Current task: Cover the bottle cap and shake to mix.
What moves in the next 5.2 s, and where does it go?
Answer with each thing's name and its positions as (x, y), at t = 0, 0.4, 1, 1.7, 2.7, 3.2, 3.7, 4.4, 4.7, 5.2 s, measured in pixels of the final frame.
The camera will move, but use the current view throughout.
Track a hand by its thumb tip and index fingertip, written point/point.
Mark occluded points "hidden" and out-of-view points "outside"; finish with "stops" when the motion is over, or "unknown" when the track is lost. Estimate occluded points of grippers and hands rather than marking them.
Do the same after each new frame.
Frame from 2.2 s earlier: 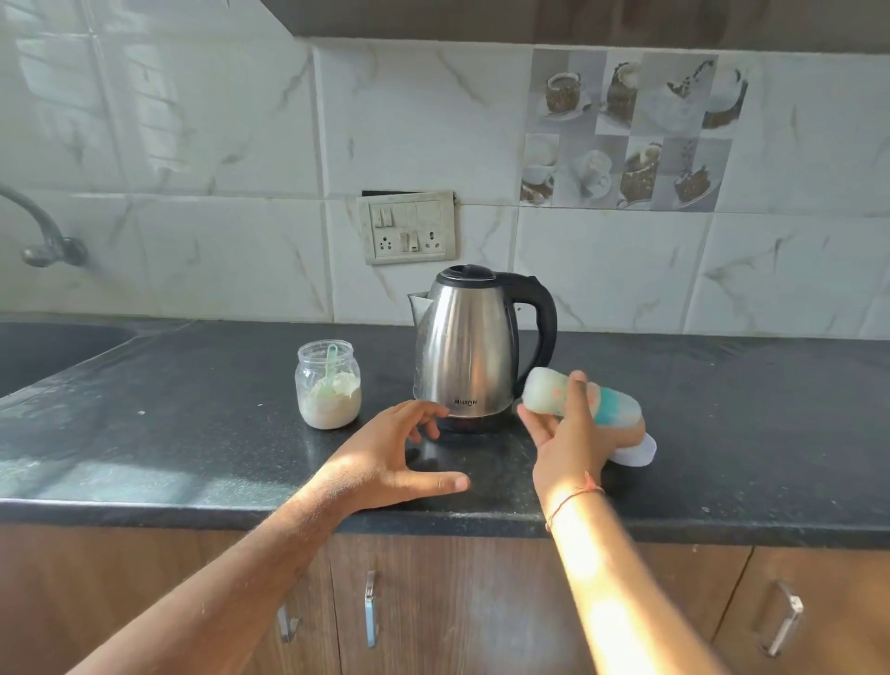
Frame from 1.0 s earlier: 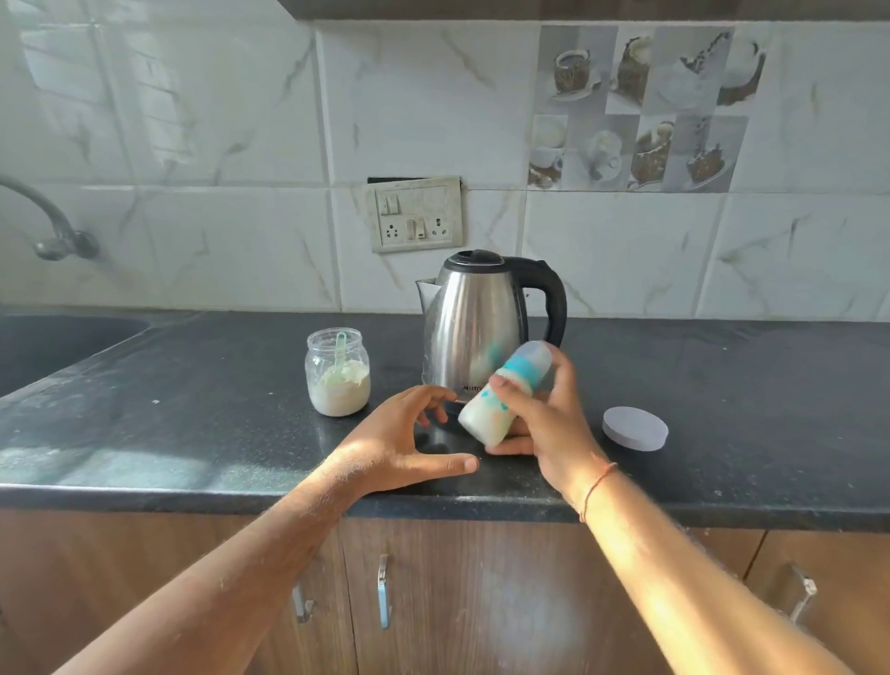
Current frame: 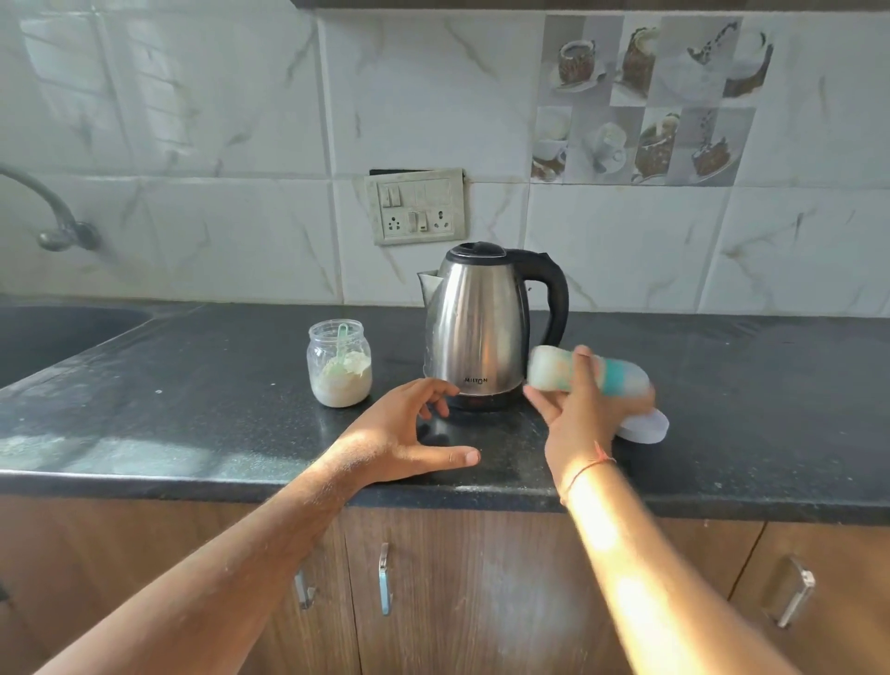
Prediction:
baby bottle with teal collar: (588, 374) (509, 384) (538, 373) (535, 377) (572, 371) (525, 379) (507, 389) (579, 373) (591, 377) (518, 381)
right hand: (566, 344)/(597, 358) (505, 361)/(541, 347) (532, 351)/(565, 351) (531, 352)/(562, 349) (566, 349)/(597, 356) (526, 353)/(557, 345) (515, 362)/(543, 346) (572, 351)/(608, 360) (578, 350)/(606, 361) (509, 362)/(547, 341)

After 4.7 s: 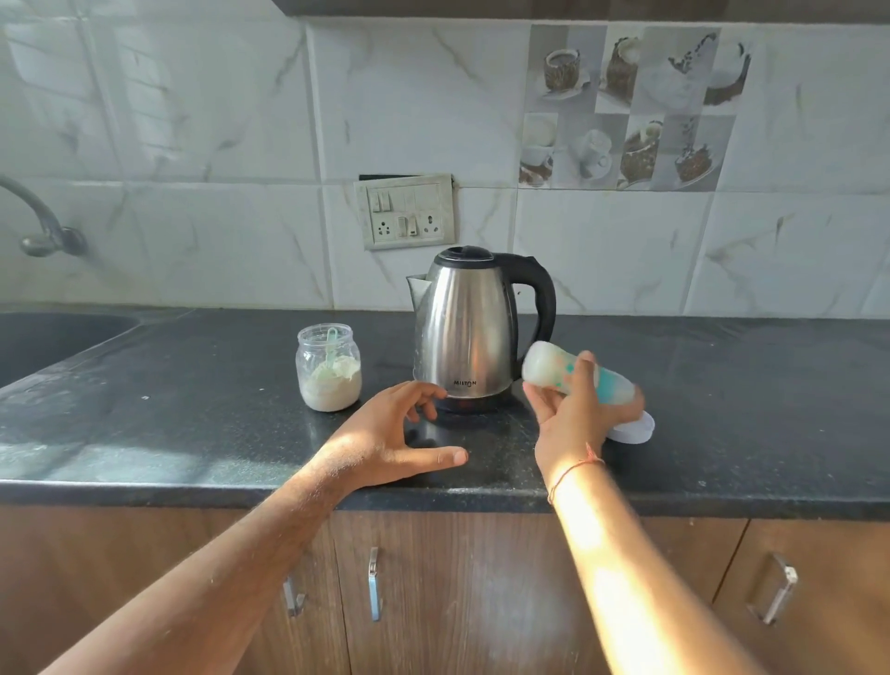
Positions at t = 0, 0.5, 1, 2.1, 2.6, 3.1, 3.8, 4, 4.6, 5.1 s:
baby bottle with teal collar: (578, 379) (507, 383) (475, 387) (466, 375) (493, 383) (515, 380) (578, 375) (526, 374) (577, 375) (532, 376)
left hand: (464, 453)/(448, 396) (467, 442)/(453, 405) (488, 431)/(461, 424) (453, 397)/(459, 430) (473, 428)/(454, 372) (475, 429)/(445, 368) (474, 430)/(446, 368) (473, 435)/(444, 369) (475, 444)/(446, 371) (469, 442)/(444, 372)
right hand: (565, 352)/(593, 363) (497, 364)/(535, 343) (450, 373)/(498, 337) (453, 381)/(495, 325) (483, 371)/(527, 338) (509, 358)/(548, 346) (554, 350)/(601, 357) (515, 355)/(559, 343) (559, 352)/(601, 359) (525, 354)/(567, 342)

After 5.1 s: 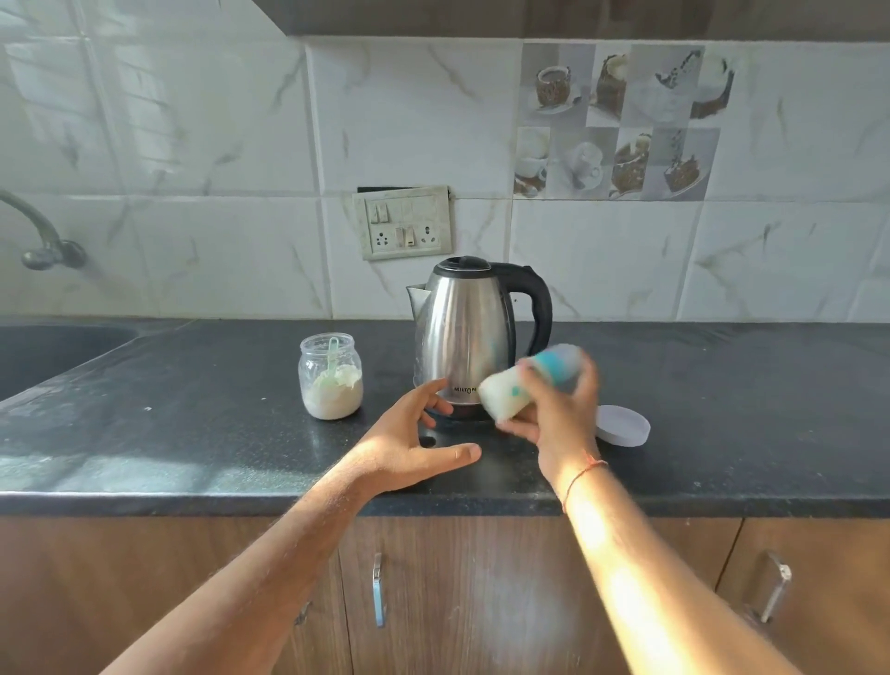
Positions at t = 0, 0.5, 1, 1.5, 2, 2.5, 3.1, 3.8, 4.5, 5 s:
baby bottle with teal collar: (530, 383) (505, 392) (512, 396) (568, 382) (583, 384) (560, 380) (580, 383) (534, 386) (506, 398) (477, 394)
left hand: (470, 448)/(444, 380) (473, 451)/(449, 380) (475, 452)/(450, 382) (477, 452)/(453, 380) (478, 453)/(455, 382) (477, 452)/(452, 382) (479, 456)/(455, 385) (478, 454)/(455, 385) (491, 475)/(473, 417) (485, 449)/(462, 439)
right hand: (523, 361)/(563, 349) (506, 370)/(543, 351) (515, 371)/(548, 355) (556, 361)/(593, 364) (561, 362)/(604, 367) (544, 362)/(587, 359) (559, 359)/(596, 363) (527, 367)/(564, 354) (494, 379)/(531, 350) (471, 388)/(487, 364)

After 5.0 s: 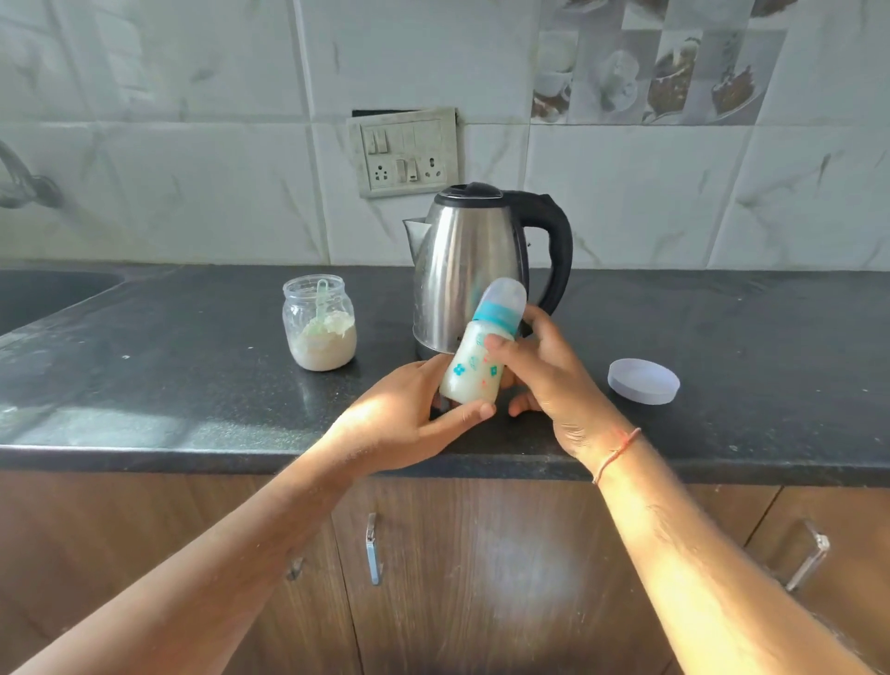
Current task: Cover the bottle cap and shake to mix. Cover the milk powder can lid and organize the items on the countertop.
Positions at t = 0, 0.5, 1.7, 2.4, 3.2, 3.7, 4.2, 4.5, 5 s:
baby bottle with teal collar: (483, 344) (487, 339) (556, 337) (598, 334) (537, 345) (624, 311) (628, 302) stops
round white jar lid: (644, 381) (644, 381) (644, 381) (644, 381) (644, 381) (644, 381) (644, 381) (644, 381) (555, 384)
left hand: (490, 405)/(465, 394) (481, 390)/(477, 369) (490, 407)/(465, 343) (492, 409)/(468, 340) (484, 397)/(463, 336) (491, 393)/(468, 338) (488, 387)/(465, 342) (418, 339)/(332, 279) (359, 335)/(276, 292)
right hand: (476, 335)/(496, 309) (471, 359)/(520, 286) (540, 317)/(592, 299) (579, 308)/(624, 312) (518, 370)/(539, 272) (605, 332)/(627, 296) (610, 341)/(657, 293) (601, 375)/(656, 328) (524, 391)/(555, 326)

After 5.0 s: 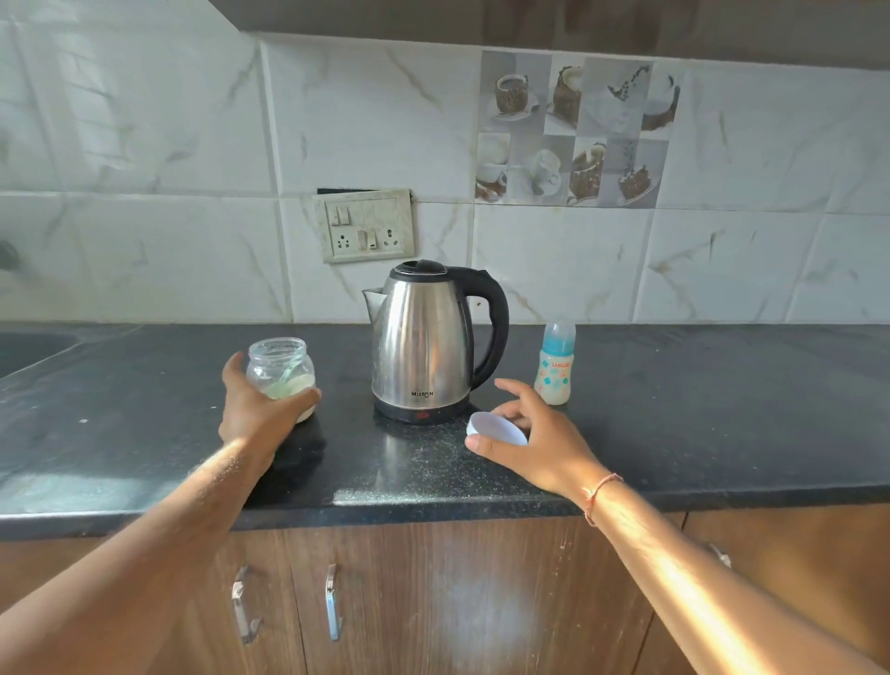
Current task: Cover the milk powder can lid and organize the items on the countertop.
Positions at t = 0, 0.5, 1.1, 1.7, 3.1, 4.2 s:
clear jar of milk powder: (282, 379) (368, 402) (408, 408) (408, 414) stops
round white jar lid: (496, 431) (482, 422) (471, 379) (400, 355) (398, 372) (401, 379)
left hand: (321, 393)/(243, 355) (407, 438)/(368, 403) (432, 446)/(398, 389) (434, 445)/(407, 402) stops
right hand: (468, 439)/(495, 381) (453, 444)/(477, 371) (440, 403)/(463, 331) (370, 397)/(385, 360) (415, 394)/(376, 360) (358, 381)/(383, 357)

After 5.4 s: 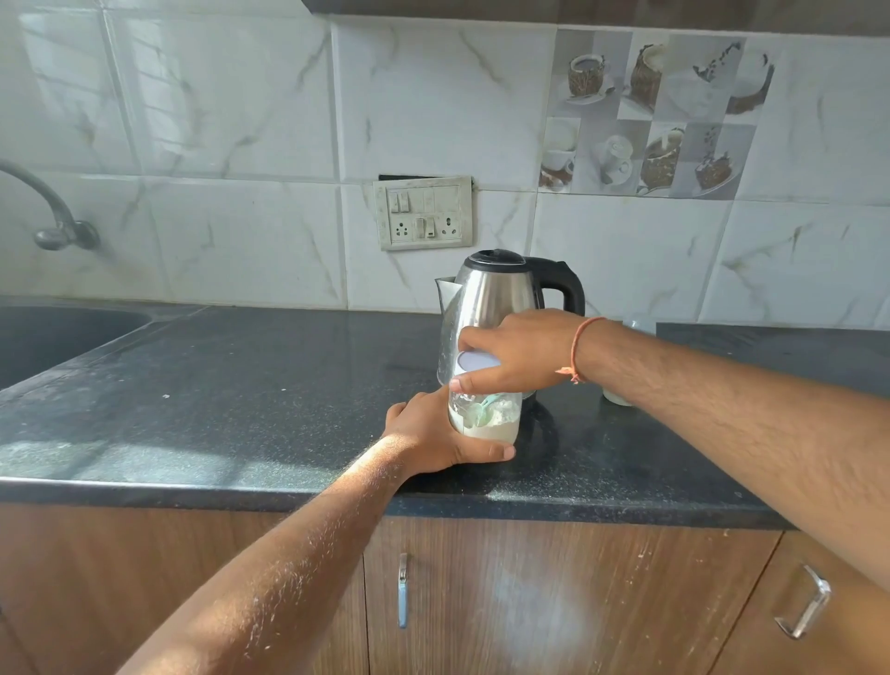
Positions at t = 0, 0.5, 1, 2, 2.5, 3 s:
clear jar of milk powder: (485, 409) (475, 411) (471, 406) (445, 395) (393, 373) (386, 362)
round white jar lid: (480, 363) (470, 370) (459, 365) (444, 360) (392, 335) (384, 327)
left hand: (516, 445)/(484, 400) (513, 452)/(488, 378) (500, 449)/(481, 392) (480, 445)/(448, 398) (416, 410)/(364, 370) (409, 395)/(368, 363)
right hand: (454, 382)/(475, 357) (454, 387)/(449, 365) (435, 372)/(457, 353) (539, 384)/(564, 348) (597, 389)/(630, 382) (605, 388)/(638, 371)

